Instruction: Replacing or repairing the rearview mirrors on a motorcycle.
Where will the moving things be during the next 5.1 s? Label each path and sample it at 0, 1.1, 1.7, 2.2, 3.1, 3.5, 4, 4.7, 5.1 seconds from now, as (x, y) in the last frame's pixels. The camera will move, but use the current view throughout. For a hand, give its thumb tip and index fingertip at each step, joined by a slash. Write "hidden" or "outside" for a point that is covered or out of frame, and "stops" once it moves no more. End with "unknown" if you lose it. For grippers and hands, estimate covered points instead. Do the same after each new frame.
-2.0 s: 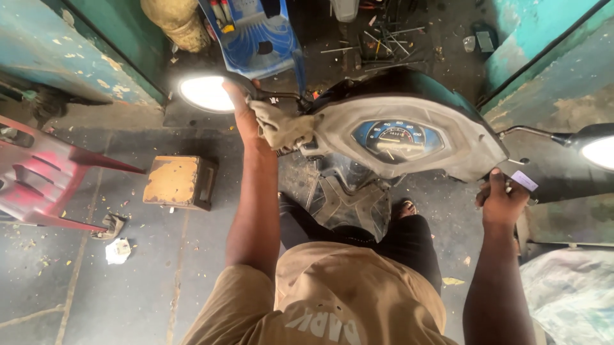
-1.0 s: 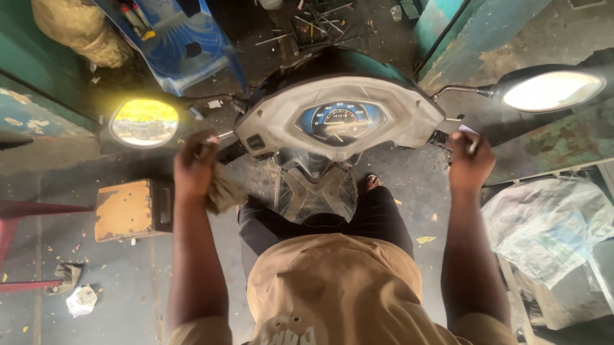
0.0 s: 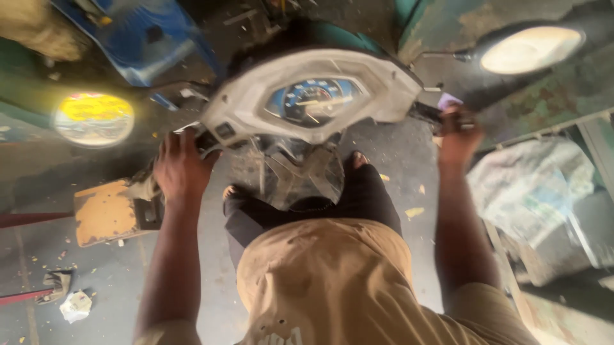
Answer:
oval rearview mirror: (94, 118) (94, 118) (94, 118) (75, 122) (44, 137) (30, 143) (30, 140) (57, 128) (53, 136)
oval rearview mirror: (530, 49) (547, 34) (526, 22) hidden hidden hidden hidden hidden hidden
beige cloth rag: (144, 184) (167, 165) (192, 150) (214, 138) (212, 141) (209, 138) (214, 136) (212, 142) (206, 149)
metal open-end wrench: (464, 125) (520, 78) (499, 68) (485, 105) (501, 114) (495, 110) (495, 112) (491, 121) (492, 125)
black and grey scooter: (313, 102) (319, 94) (310, 86) (314, 106) stops
left hand: (220, 151)/(192, 135) (225, 140)/(213, 131) (192, 120)/(185, 113) (147, 98)/(145, 88) (156, 93)/(146, 80) (152, 91)/(136, 85) (153, 85)/(130, 87) (161, 93)/(164, 90) (145, 100)/(151, 92)
right hand: (449, 110)/(450, 110) (531, 53)/(533, 43) (512, 44)/(520, 40) (488, 82)/(482, 93) (517, 95)/(507, 99) (513, 91)/(502, 93) (513, 86)/(505, 95) (513, 92)/(500, 106) (510, 95)/(499, 108)

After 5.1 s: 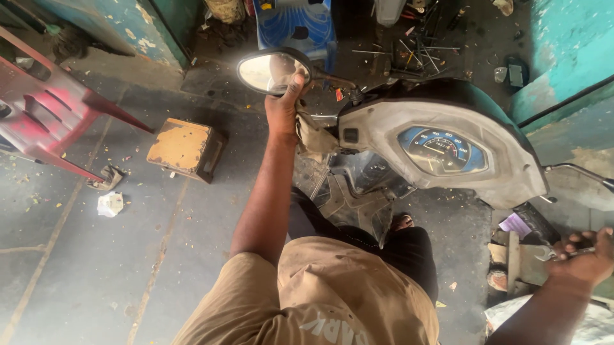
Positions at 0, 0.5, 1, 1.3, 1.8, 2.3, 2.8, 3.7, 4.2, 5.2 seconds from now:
oval rearview mirror: (274, 73) (276, 71) (276, 69) (278, 70) (277, 69) (278, 71) (278, 71) (276, 69) (271, 76) (306, 78)
beige cloth rag: (316, 137) (312, 137) (323, 135) (323, 136) (320, 136) (322, 135) (322, 138) (322, 136) (320, 144) (309, 164)
metal open-end wrench: (573, 253) (574, 257) (578, 253) (576, 254) (573, 253) (575, 257) (576, 256) (570, 253) (575, 248) outside
black and grey scooter: (440, 151) (440, 151) (440, 151) (440, 151) (440, 151) (440, 151) (440, 151) (440, 151) (440, 151) (458, 160)
left hand: (300, 77)/(301, 73) (301, 77)/(301, 72) (302, 70)/(301, 61) (303, 69)/(302, 59) (302, 69)/(301, 62) (308, 77)/(305, 68) (309, 82)/(308, 71) (305, 80)/(302, 71) (304, 87)/(302, 87) (343, 111)/(327, 115)
right hand: (607, 235)/(590, 241) outside/(592, 246) outside/(594, 242) outside/(593, 244) (610, 238)/(588, 244) (610, 240)/(589, 246) (610, 241)/(592, 245) (608, 234)/(588, 240) (607, 227)/(588, 233) outside

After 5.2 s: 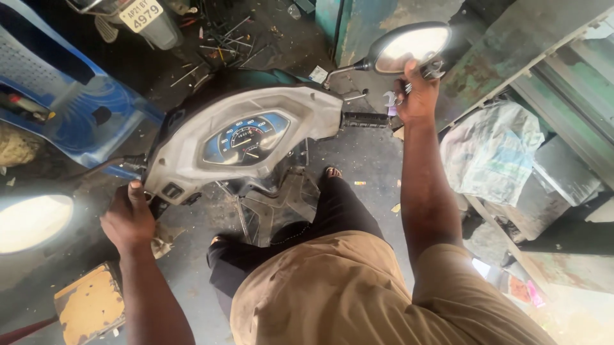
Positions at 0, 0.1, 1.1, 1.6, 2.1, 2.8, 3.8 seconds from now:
oval rearview mirror: (411, 48) (411, 49) (384, 34) stops
beige cloth rag: (160, 241) (160, 241) (174, 256) hidden hidden (248, 231) hidden
metal open-end wrench: (413, 86) (414, 87) (404, 197) hidden hidden hidden hidden
black and grey scooter: (246, 140) (246, 140) (243, 160) (239, 166) (236, 172) (217, 148) (233, 128)
left hand: (136, 180)/(136, 190) (136, 180)/(137, 189) (151, 230)/(153, 236) unknown
right hand: (413, 61)/(420, 57) (413, 63)/(420, 58) (404, 200)/(402, 192) (317, 114)/(320, 100) (333, 117)/(335, 115) (256, 240)/(239, 217) (324, 122)/(331, 93)

